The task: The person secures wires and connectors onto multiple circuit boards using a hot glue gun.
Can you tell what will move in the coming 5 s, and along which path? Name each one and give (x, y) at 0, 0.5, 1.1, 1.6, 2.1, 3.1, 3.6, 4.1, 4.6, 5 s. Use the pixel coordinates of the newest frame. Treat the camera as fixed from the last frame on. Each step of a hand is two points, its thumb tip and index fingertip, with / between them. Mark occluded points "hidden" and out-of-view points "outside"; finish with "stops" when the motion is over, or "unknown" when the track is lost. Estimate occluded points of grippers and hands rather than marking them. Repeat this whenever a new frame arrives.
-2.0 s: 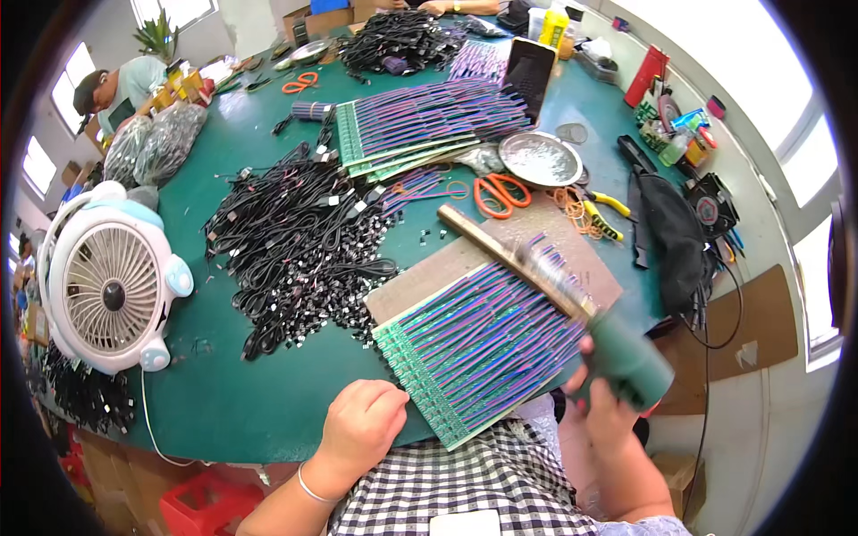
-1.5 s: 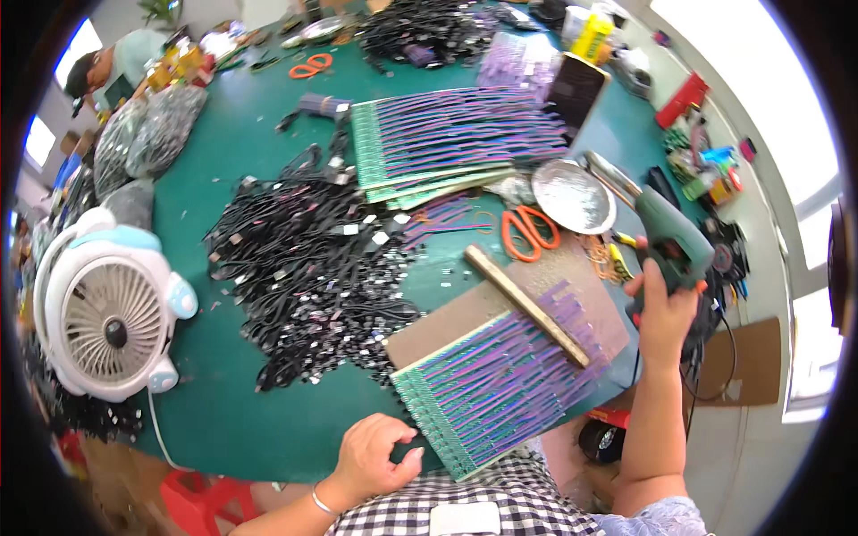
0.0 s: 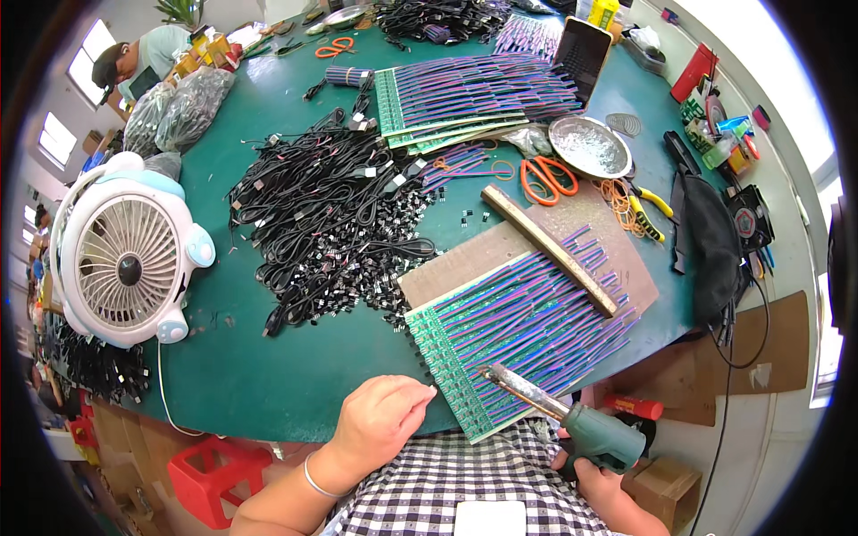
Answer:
green soldering gun: (590, 430) (572, 450) (555, 454) (550, 452) (558, 459) (593, 423) (585, 396) (597, 427) (589, 460) (572, 462)
left hand: (423, 400)/(425, 393) (431, 403)/(437, 395) (429, 400)/(435, 394) (431, 400)/(437, 395) (434, 401)/(437, 394) (319, 317)/(309, 318) (436, 398)/(430, 393) (445, 427)/(455, 411) (437, 420)/(445, 411) (435, 412)/(441, 405)
right hand: (573, 464)/(581, 419) (537, 466)/(539, 450) (531, 468)/(529, 456) (530, 468)/(538, 449) (537, 478)/(533, 463) (549, 456)/(559, 425) (533, 423)/(538, 391) (564, 439)/(563, 411) (566, 480)/(564, 460) (541, 478)/(541, 465)

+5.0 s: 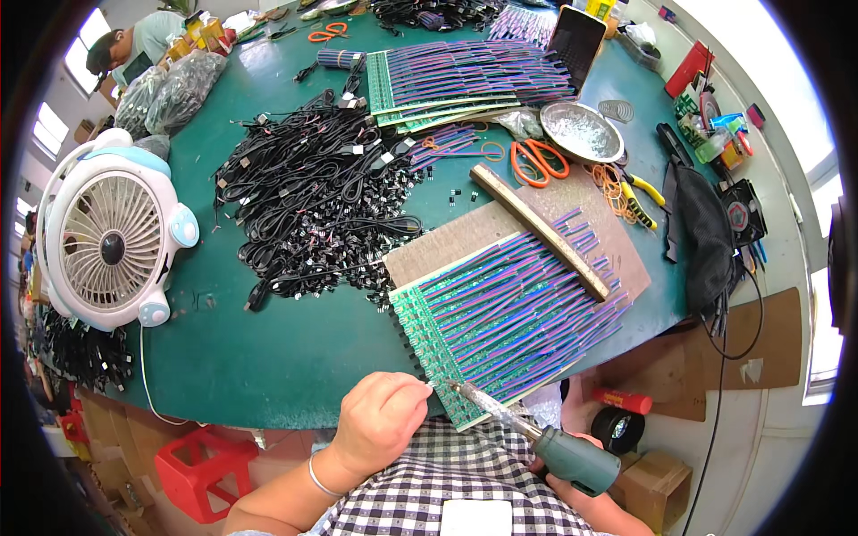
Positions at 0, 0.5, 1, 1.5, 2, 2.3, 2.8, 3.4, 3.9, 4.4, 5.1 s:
green soldering gun: (562, 453) (555, 447) (550, 449) (552, 453) (553, 448) (573, 437) (572, 431) (569, 436) (562, 447) (567, 461) (545, 459)
tiny black connector: hidden hidden hidden hidden hidden hidden hidden hidden (345, 346) (436, 394) (438, 393)
left hand: (420, 399)/(426, 391) (422, 398)/(428, 392) (422, 400)/(428, 392) (421, 399)/(427, 391) (421, 398)/(427, 392) (417, 395)/(415, 385) (305, 305)/(305, 291) (347, 351)/(331, 341) (340, 350)/(334, 347) (423, 405)/(428, 401) (423, 406)/(429, 397)
right hand: (530, 470)/(530, 456) (526, 470)/(530, 452) (527, 465)/(529, 457) (532, 465)/(534, 457) (533, 462)/(533, 453) (536, 458)/(544, 431) (527, 445)/(529, 419) (540, 451)/(540, 430) (539, 458)/(533, 446) (540, 480)/(542, 464) (526, 481)/(533, 449)

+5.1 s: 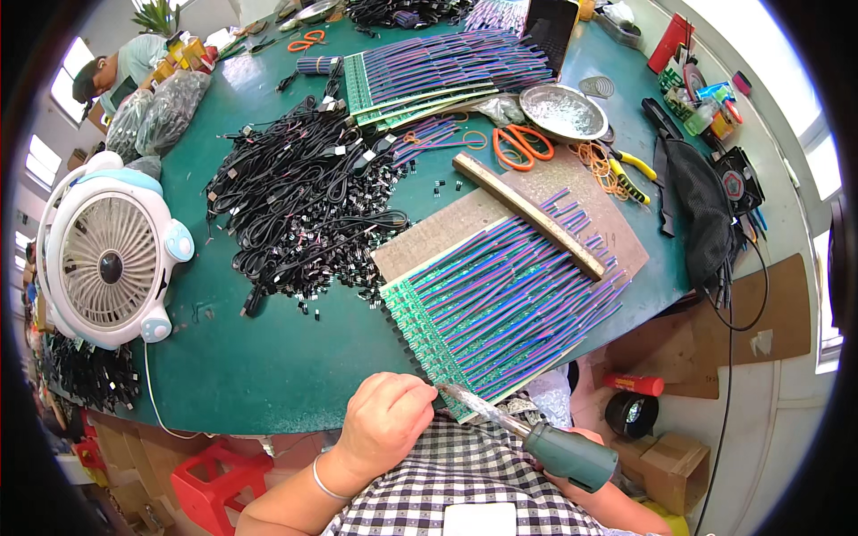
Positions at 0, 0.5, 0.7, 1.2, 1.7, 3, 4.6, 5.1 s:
green soldering gun: (555, 449) (557, 453) (558, 454) (583, 444) (582, 440) (565, 456) (585, 447) (586, 441)
left hand: (425, 402)/(430, 392) (426, 404)/(431, 392) (426, 402)/(430, 392) (433, 402)/(437, 392) (325, 323)/(318, 317) (428, 410)/(435, 402) (411, 401)/(417, 395) (303, 311)/(303, 304)
right hand: (538, 473)/(542, 440) (534, 471)/(545, 447) (537, 475)/(538, 454) (553, 466)/(553, 443) (559, 468)/(559, 433) (547, 476)/(554, 443) (561, 463)/(562, 452) (558, 450)/(556, 443)

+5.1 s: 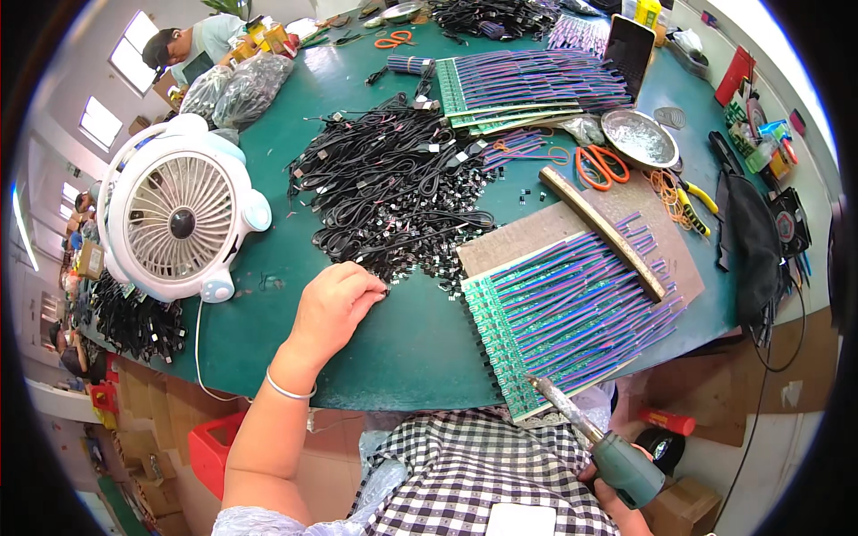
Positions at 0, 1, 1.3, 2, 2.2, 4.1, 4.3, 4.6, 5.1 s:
green soldering gun: (618, 461) (596, 464) (598, 458) (603, 470) (605, 477) (586, 480) (591, 484) (595, 482) (587, 482)
tiny black connector: hidden (383, 294) (382, 293) (502, 409) stops
left hand: (376, 294)/(377, 288) (372, 298)/(373, 293) (366, 304)/(371, 295) (485, 413)/(498, 406) stops
right hand: (590, 465)/(589, 459) (573, 479)/(573, 458) (572, 477)/(577, 455) (575, 491)/(580, 471) (577, 498)/(583, 478) (571, 494)/(578, 469) (571, 495)/(574, 480) (568, 496)/(582, 474) (566, 492)/(584, 469)

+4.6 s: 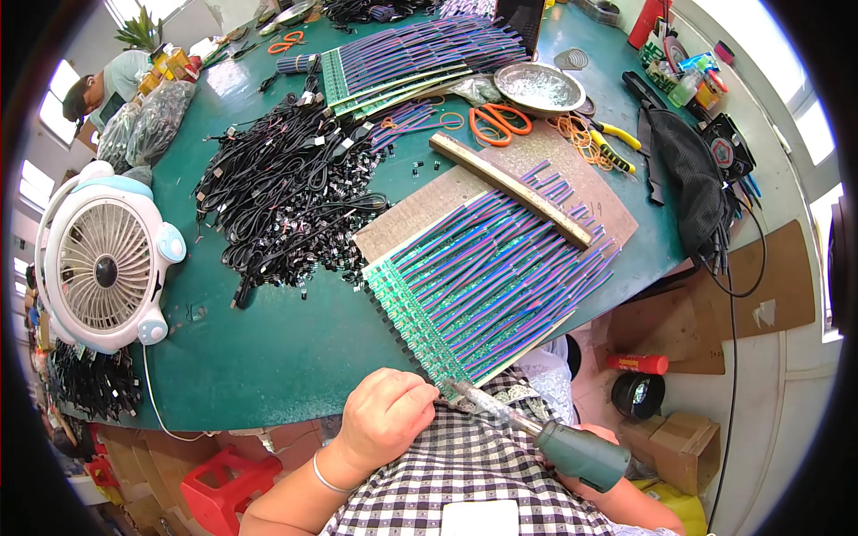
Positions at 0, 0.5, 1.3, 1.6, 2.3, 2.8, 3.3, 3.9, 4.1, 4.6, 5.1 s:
green soldering gun: (568, 448) (560, 449) (607, 419) (607, 410) (586, 426) (578, 449) (567, 450) (566, 453) (567, 454) (586, 436) (631, 316)
tiny black connector: hidden hidden hidden (304, 294) (433, 397) (442, 396) (444, 396) (444, 397) (445, 397) hidden hidden
left hand: (424, 399)/(432, 390) (425, 399)/(431, 391) (387, 381)/(385, 373) (302, 306)/(296, 304) (420, 408)/(427, 401) (429, 407)/(436, 399) (430, 407)/(437, 400) (429, 408)/(436, 403) (429, 407)/(435, 403) (431, 408)/(439, 403) (314, 284)/(307, 276)
right hand: (544, 467)/(551, 442) (541, 463)/(552, 437) (576, 442)/(570, 418) (576, 442)/(569, 402) (558, 448)/(557, 438) (558, 470)/(553, 450) (552, 469)/(555, 442) (560, 463)/(552, 443) (560, 462)/(552, 444) (562, 448)/(554, 431) (607, 359)/(591, 327)

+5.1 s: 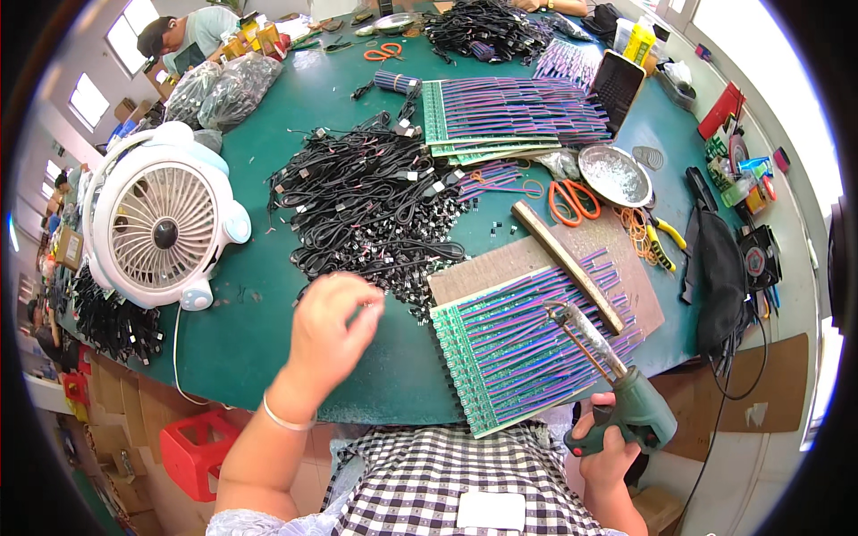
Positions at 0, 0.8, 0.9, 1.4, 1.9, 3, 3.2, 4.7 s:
green soldering gun: (637, 397) (634, 382) (635, 383) (631, 388) (616, 417) (574, 492) (574, 488) (601, 471)
coiled black USB cable: hidden (375, 192) (342, 198) (344, 339) (390, 364) (386, 424) stops
left hand: (382, 310)/(379, 302) (347, 192)/(348, 186) (320, 200)/(323, 193) (351, 383)/(348, 375) (383, 369)/(381, 365) (459, 428)/(464, 424) stops
right hand: (609, 427)/(602, 398) (611, 413)/(613, 381) (612, 412)/(607, 386) (609, 416)/(601, 391) (582, 448)/(585, 411) (549, 506)/(555, 489) (554, 500)/(560, 484) (571, 482)/(571, 470)

